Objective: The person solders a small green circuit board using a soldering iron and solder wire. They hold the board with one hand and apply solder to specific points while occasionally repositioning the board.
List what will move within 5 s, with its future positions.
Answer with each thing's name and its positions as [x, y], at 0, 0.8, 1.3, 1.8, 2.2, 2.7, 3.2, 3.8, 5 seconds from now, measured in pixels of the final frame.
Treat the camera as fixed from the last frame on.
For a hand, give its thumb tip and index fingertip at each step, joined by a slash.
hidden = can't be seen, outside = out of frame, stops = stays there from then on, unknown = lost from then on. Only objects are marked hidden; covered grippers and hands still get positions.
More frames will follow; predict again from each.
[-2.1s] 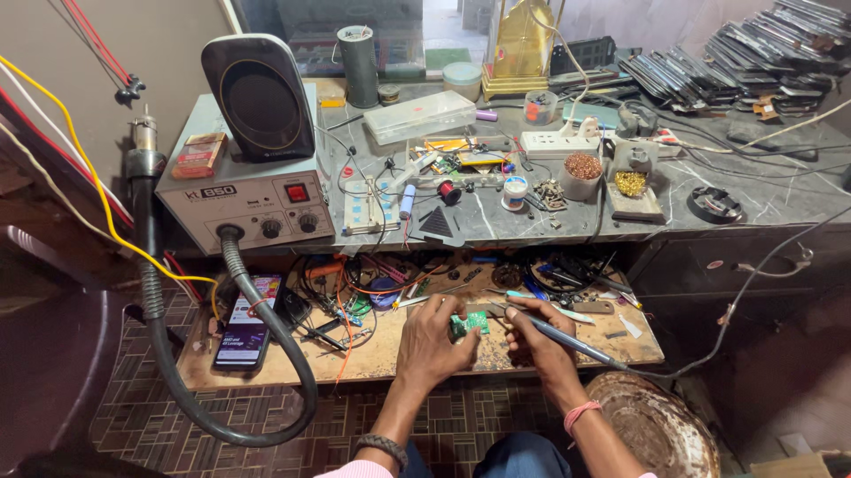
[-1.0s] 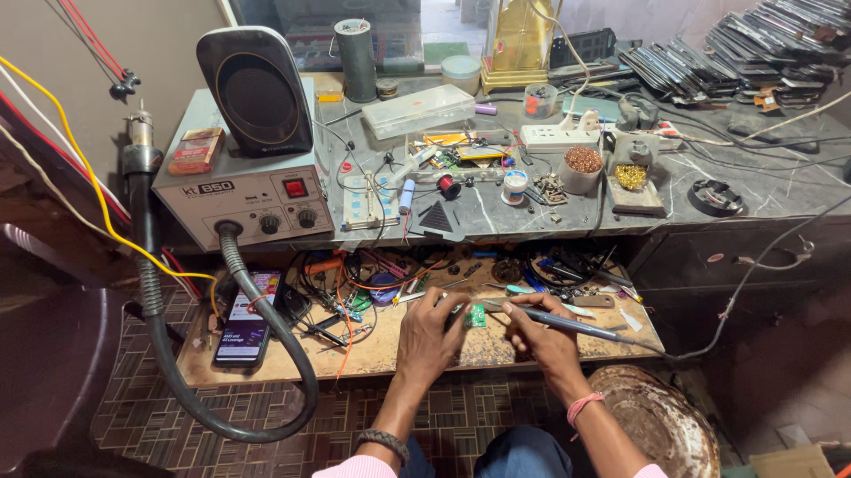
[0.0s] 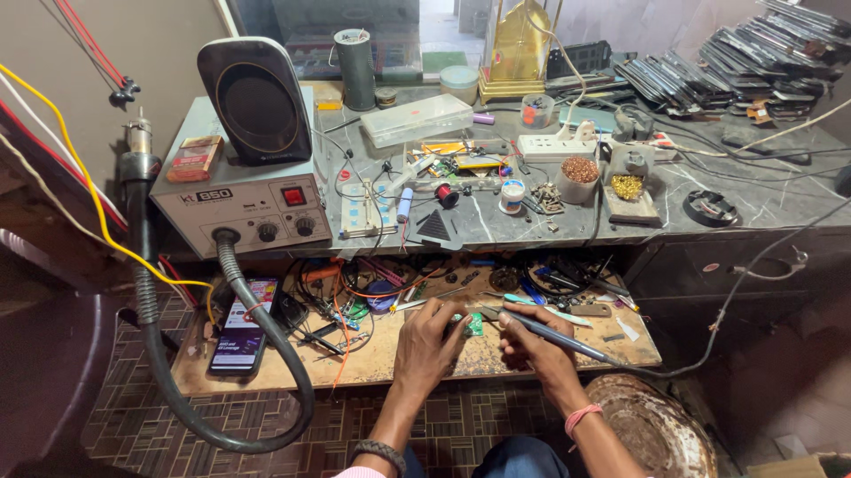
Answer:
left hand: [470, 321]/[460, 313] [475, 322]/[465, 318] [473, 327]/[463, 327] stops
right hand: [506, 317]/[503, 307] [510, 323]/[511, 322] stops

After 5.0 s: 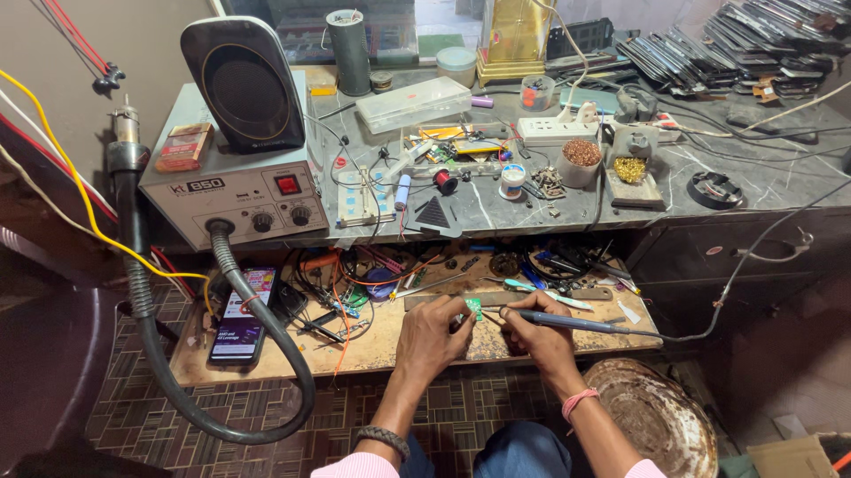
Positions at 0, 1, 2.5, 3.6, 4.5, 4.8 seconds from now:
left hand: [474, 317]/[463, 312] [476, 316]/[462, 315] [459, 319]/[456, 299] [468, 323]/[457, 300] [456, 319]/[453, 308] [456, 319]/[449, 305]

